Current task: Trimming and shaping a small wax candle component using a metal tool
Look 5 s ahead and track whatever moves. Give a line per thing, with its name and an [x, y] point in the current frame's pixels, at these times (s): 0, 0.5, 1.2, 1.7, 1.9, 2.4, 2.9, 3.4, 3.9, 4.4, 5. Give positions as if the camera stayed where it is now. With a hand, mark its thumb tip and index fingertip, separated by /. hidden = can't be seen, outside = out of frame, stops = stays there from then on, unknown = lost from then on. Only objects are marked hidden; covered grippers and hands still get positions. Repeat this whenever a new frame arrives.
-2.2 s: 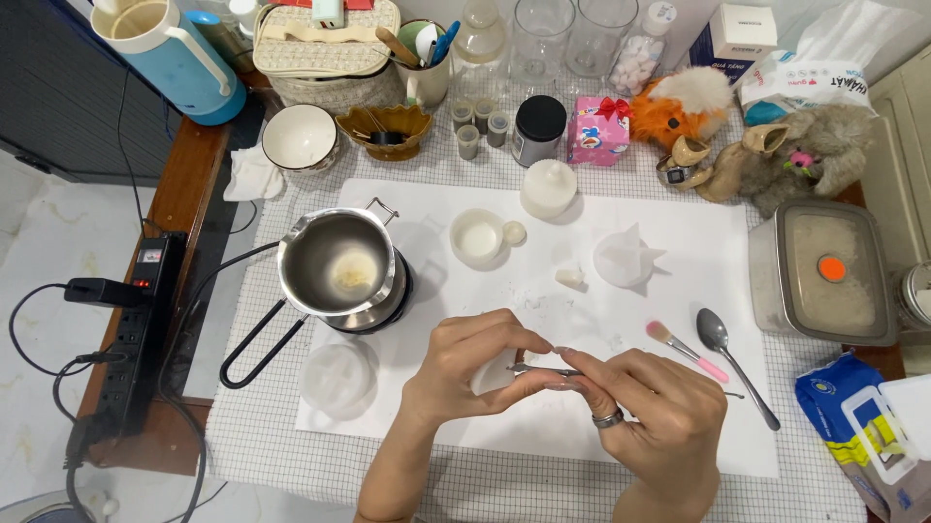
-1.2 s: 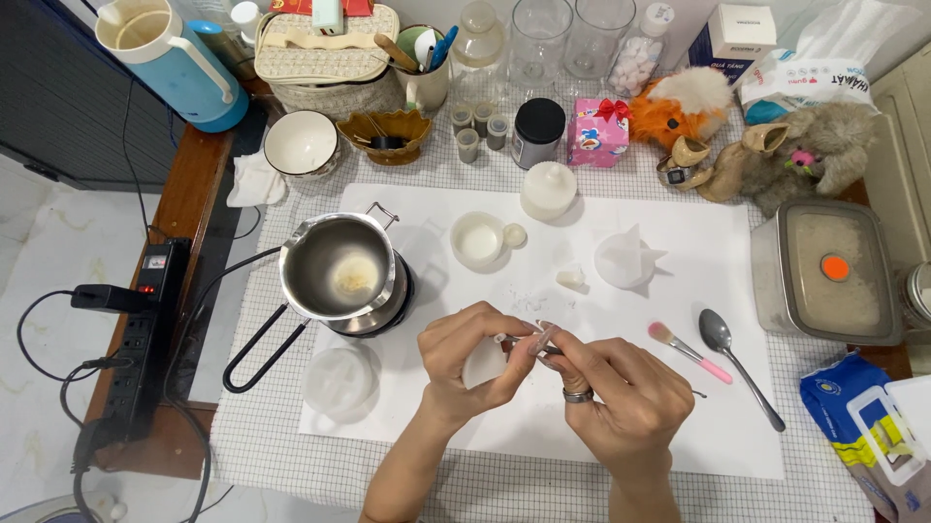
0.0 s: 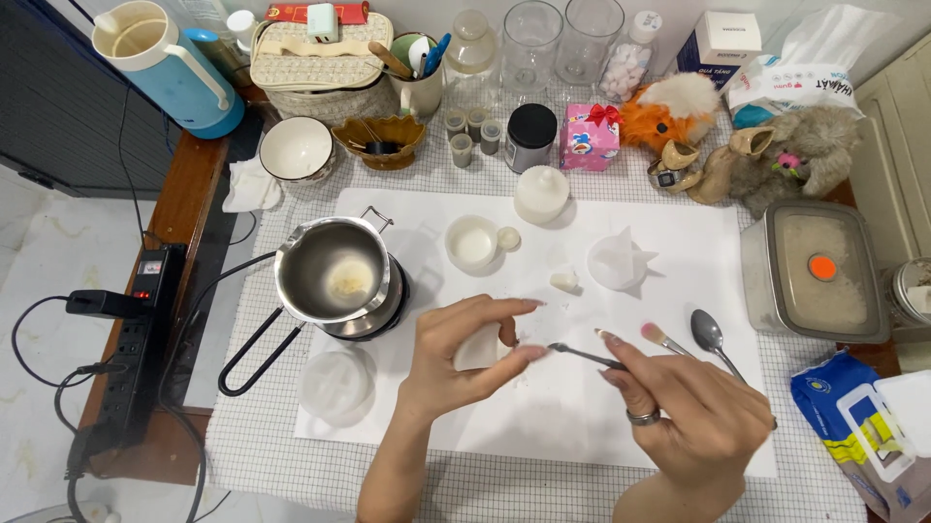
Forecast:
thin metal sculpting tool: [594, 359] [549, 384] [558, 359] [542, 376] [546, 374] [554, 362] [544, 349] [542, 381] [549, 342] [557, 328] [585, 345]
white wax wedge: [479, 347] [490, 367] [494, 368] [485, 361] [490, 362] [489, 363] [485, 357] [491, 370] [496, 358] [493, 344] [472, 352]
left hand: [545, 349]/[537, 313] [562, 404]/[527, 358] [560, 363]/[547, 357] [557, 402]/[532, 341] [561, 401]/[533, 345] [549, 356]/[537, 350] [546, 354]/[530, 342] [559, 410]/[532, 354] [568, 369]/[546, 344] [556, 342]/[551, 313] [525, 330]/[527, 333]
right hand: [609, 366]/[610, 341] [572, 382]/[564, 367] [567, 360]/[568, 341] [573, 367]/[557, 361] [578, 368]/[559, 360] [558, 357]/[560, 342] [560, 351]/[559, 338] [564, 377]/[553, 368] [580, 336]/[562, 330] [569, 329]/[570, 319] [597, 351]/[609, 337]

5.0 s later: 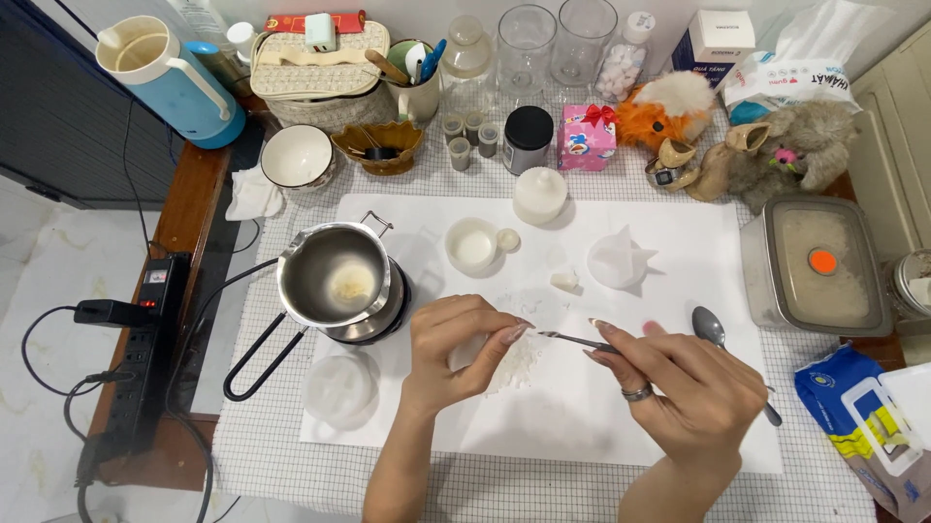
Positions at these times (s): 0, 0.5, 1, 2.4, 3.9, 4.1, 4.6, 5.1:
thin metal sculpting tool: [582, 341] [573, 356] [616, 348] [558, 360] [561, 389] [559, 387] [565, 374] [565, 387]
white wax wedge: [470, 350] [481, 364] [494, 350] [488, 340] [497, 371] [496, 373] [517, 385] [500, 366]
left hand: [521, 327]/[523, 331] [542, 342]/[537, 348] [541, 349]/[547, 322] [550, 373]/[511, 339] [559, 402]/[514, 375] [558, 396]/[516, 377] [566, 400]/[525, 386] [548, 413]/[515, 362]
right hand: [593, 347]/[605, 333] [570, 359]/[584, 339] [628, 356]/[633, 333] [572, 363]/[576, 343] [578, 385]/[575, 370] [577, 385]/[574, 370] [580, 375]/[576, 360] [582, 392]/[576, 374]

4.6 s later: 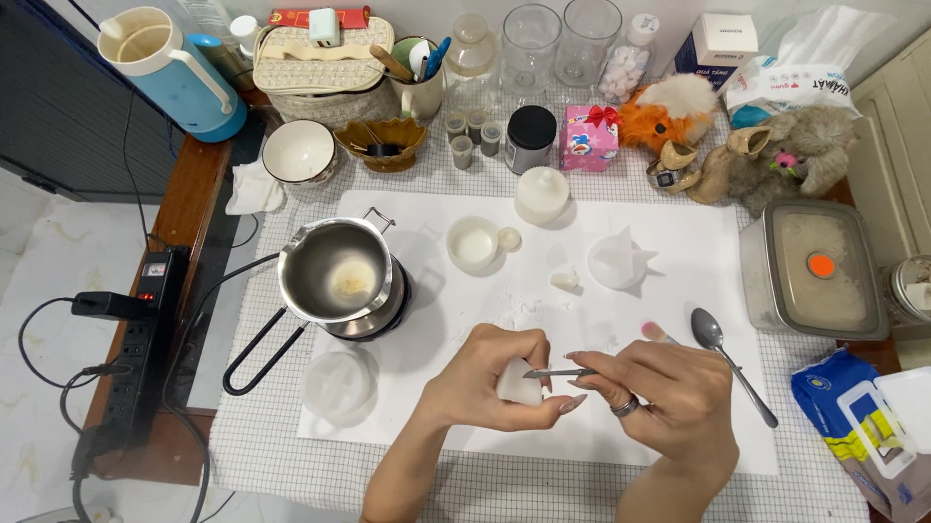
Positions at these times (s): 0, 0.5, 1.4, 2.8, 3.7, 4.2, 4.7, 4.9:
thin metal sculpting tool: [567, 372] [568, 385] [566, 388] [572, 363] [568, 349] [557, 356] stops
white wax wedge: [519, 382] [503, 363] [506, 369] [512, 348] [507, 319] [503, 325] [504, 337] [505, 338]
left hand: [568, 398]/[528, 383] [551, 410]/[518, 359] [561, 421]/[515, 368] [562, 397]/[525, 331] [544, 361]/[540, 294] [559, 381]/[526, 320] [565, 371]/[527, 335] [568, 366]/[526, 340]
right hand: [582, 373]/[579, 358] [585, 389]/[579, 372] [589, 390]/[577, 376] [591, 358]/[586, 347] [589, 348]/[582, 334] [580, 359]/[574, 343] [586, 353]/[573, 346] [589, 351]/[574, 345]

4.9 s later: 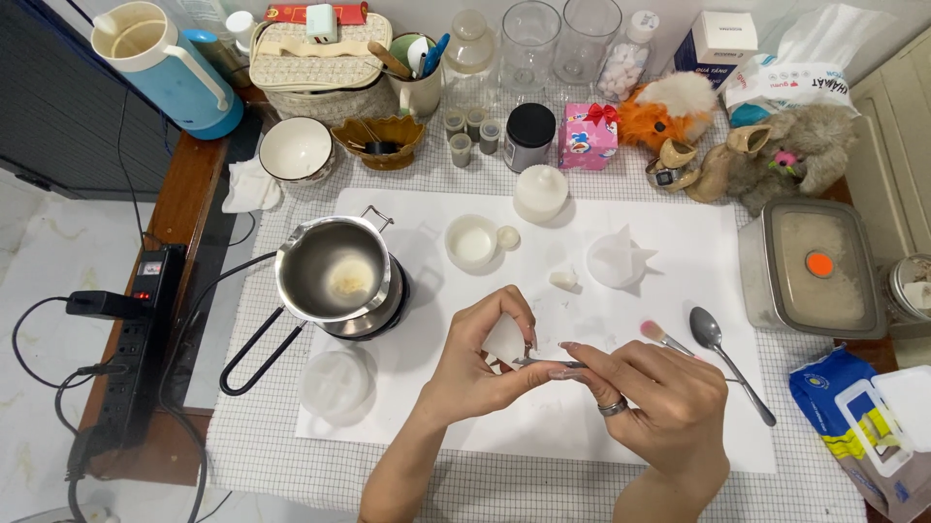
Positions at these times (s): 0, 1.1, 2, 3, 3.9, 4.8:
thin metal sculpting tool: [559, 363] [563, 353] [567, 350] [567, 316] [560, 361] [557, 364]
left hand: [569, 368]/[526, 341] [568, 352]/[553, 338] [565, 350]/[550, 326] [545, 312]/[549, 296] [561, 396]/[539, 304] [564, 375]/[535, 318]
right hand: [590, 353]/[574, 346] [586, 343]/[580, 336] [592, 340]/[583, 333] [574, 312]/[575, 308] [577, 364]/[581, 345] [577, 360]/[575, 348]

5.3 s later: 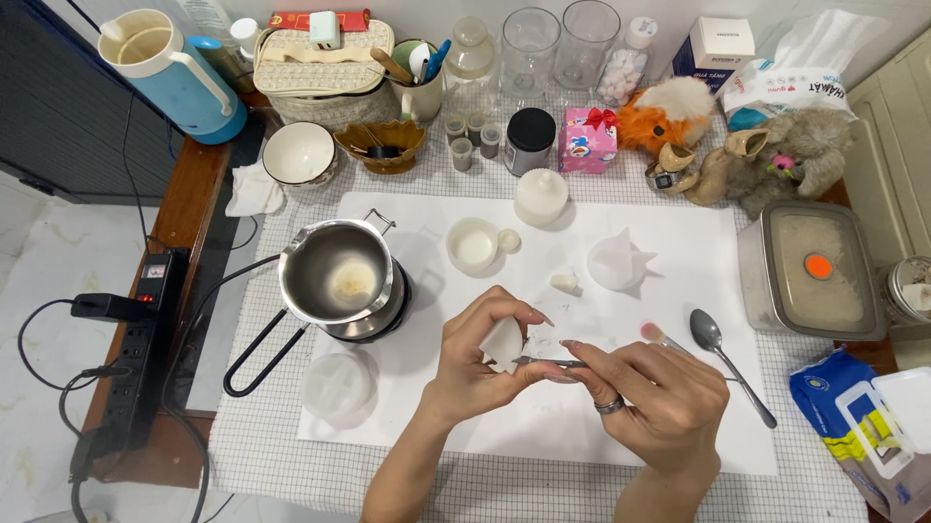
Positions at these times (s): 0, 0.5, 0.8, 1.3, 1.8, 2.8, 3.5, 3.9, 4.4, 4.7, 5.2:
thin metal sculpting tool: [557, 363] [562, 360] [564, 357] [564, 354] [568, 329] [626, 325] [574, 351] [563, 361] stops
white wax wedge: [502, 343] [501, 349] [500, 352] [499, 359] [500, 353] [531, 325] [512, 321] [513, 331] [513, 329] [515, 332] [515, 340]
left hand: [564, 374]/[536, 322] [563, 368]/[536, 329] [563, 363]/[536, 336] [555, 347]/[540, 344] [550, 328]/[546, 308] [535, 324]/[536, 325] [569, 376]/[543, 298] [572, 369]/[542, 308] [574, 376]/[541, 305] [579, 376]/[549, 302] [575, 366]/[551, 319]
right hand: [575, 360]/[577, 345] [577, 354]/[578, 342] [575, 355]/[578, 340] [576, 344]/[576, 335] [572, 328]/[579, 319] [636, 328]/[645, 315] [594, 351]/[595, 338] [586, 361]/[587, 346] [588, 363]/[588, 350] [589, 356]/[588, 347] [590, 357]/[591, 342]

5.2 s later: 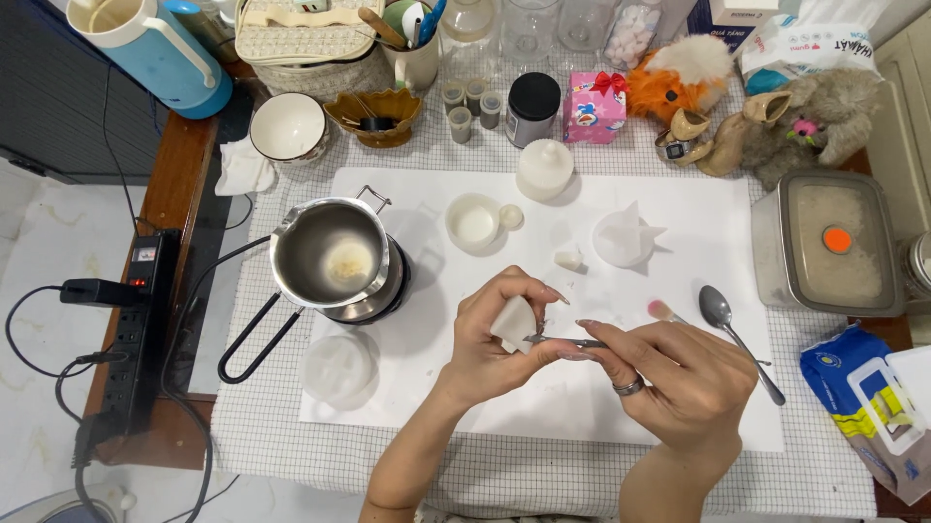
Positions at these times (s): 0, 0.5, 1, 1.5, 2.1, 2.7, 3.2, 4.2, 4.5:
thin metal sculpting tool: [569, 341] [564, 345] [567, 343] [567, 341] [568, 342] [565, 341] [564, 337] [611, 327] [558, 351]
white wax wedge: [514, 323] [507, 318] [508, 319] [509, 324] [509, 330] [504, 338] [500, 345] [489, 323] [502, 312]
left hand: [577, 349]/[552, 300] [576, 357]/[540, 285] [576, 350]/[543, 294] [569, 347]/[551, 301] [574, 347]/[555, 306] [570, 343]/[554, 317] [560, 331]/[552, 324] [547, 305]/[539, 285] [555, 343]/[543, 283]
right hand: [593, 340]/[595, 324] [590, 343]/[593, 328] [588, 343]/[592, 324] [591, 333]/[592, 323] [590, 331]/[593, 323] [597, 327]/[591, 322] [580, 335]/[584, 318] [620, 329]/[630, 314] [583, 354]/[584, 333]

